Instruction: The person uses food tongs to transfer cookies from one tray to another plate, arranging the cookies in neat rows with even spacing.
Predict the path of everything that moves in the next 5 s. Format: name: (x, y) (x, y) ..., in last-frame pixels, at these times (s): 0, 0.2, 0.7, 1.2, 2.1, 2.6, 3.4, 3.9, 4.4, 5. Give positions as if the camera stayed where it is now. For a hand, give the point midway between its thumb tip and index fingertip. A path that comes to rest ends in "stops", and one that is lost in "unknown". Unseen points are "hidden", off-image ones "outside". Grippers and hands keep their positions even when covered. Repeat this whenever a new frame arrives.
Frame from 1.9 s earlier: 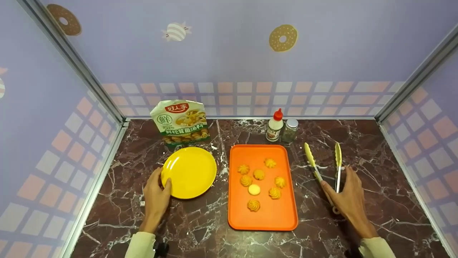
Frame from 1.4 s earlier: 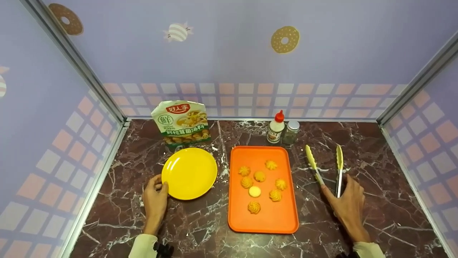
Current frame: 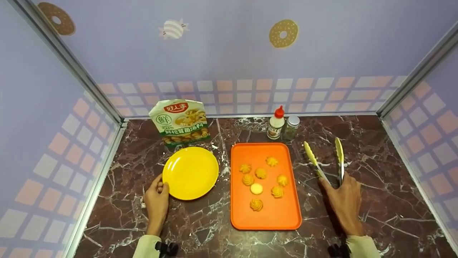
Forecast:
metal tongs with yellow tips: (330, 171) (328, 170) (324, 170) (324, 171) (326, 166) (324, 166) (311, 167) (303, 170) (299, 169) (298, 168)
right hand: (328, 174) (327, 172) (323, 173) (328, 175) (329, 172) (329, 171) (319, 175) (311, 176) (307, 176) (305, 174)

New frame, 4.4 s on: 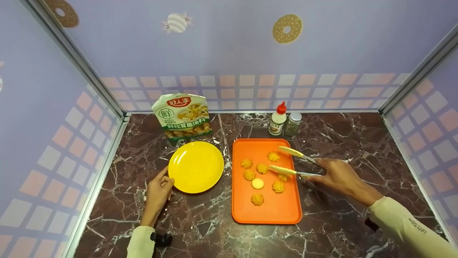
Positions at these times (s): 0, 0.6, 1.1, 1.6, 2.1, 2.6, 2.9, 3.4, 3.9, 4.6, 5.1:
metal tongs with yellow tips: (301, 165) (299, 164) (299, 164) (298, 162) (298, 163) (296, 162) (292, 160) (282, 159) (272, 157) (256, 152) (243, 153)
golden swirl cookie: (273, 157) (273, 157) (273, 157) (273, 157) (273, 156) (271, 155) (267, 154) (258, 154) (248, 152) (231, 148) (220, 150)
right hand: (308, 171) (306, 170) (306, 171) (306, 168) (306, 169) (304, 170) (300, 167) (290, 165) (279, 161) (264, 157) (252, 156)

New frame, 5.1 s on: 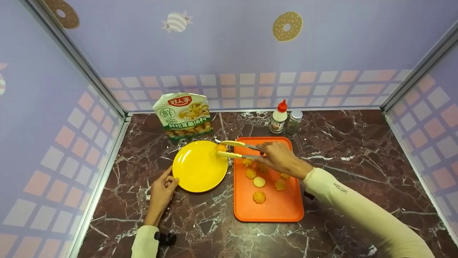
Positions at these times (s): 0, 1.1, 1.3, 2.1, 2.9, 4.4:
metal tongs with yellow tips: (245, 151) (226, 153) (224, 155) (219, 153) (227, 147) (267, 147)
golden swirl cookie: (221, 148) (204, 152) (201, 154) stops
right hand: (253, 154) (234, 156) (231, 156) (227, 154) (232, 148) (274, 149)

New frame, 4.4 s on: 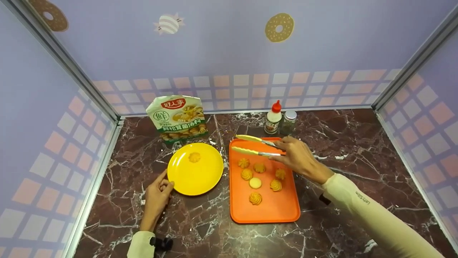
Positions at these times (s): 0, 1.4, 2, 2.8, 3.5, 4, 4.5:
metal tongs with yellow tips: (262, 148) (286, 165) (286, 166) (285, 166) stops
right hand: (269, 150) (293, 165) (294, 166) (291, 166) stops

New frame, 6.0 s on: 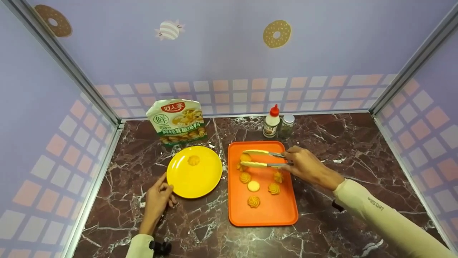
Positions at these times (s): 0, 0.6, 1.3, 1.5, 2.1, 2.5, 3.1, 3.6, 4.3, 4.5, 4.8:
metal tongs with yellow tips: (269, 159) (260, 157) (248, 155) (245, 156) (233, 155) (228, 157) (225, 158) (224, 158) (233, 153) (238, 151) (246, 154)
golden swirl cookie: (245, 158) (236, 157) (224, 156) (221, 156) (212, 157) (207, 158) stops
right hand: (277, 159) (267, 158) (255, 156) (253, 157) (240, 155) (236, 158) (233, 157) (231, 159) (241, 155) (246, 153) (254, 155)

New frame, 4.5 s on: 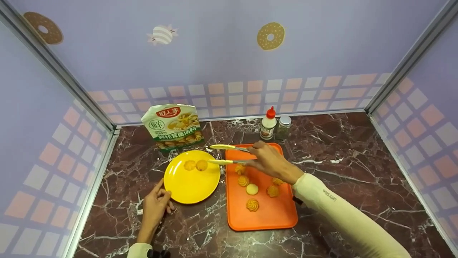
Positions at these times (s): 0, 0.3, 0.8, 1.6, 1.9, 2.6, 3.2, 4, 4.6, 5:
metal tongs with yellow tips: (235, 155) (244, 157) (256, 160) (277, 165) (286, 165) (299, 168) (305, 174) (307, 180) stops
right hand: (244, 157) (251, 158) (264, 161) (285, 166) (293, 167) (308, 170) (314, 175) (318, 181) stops

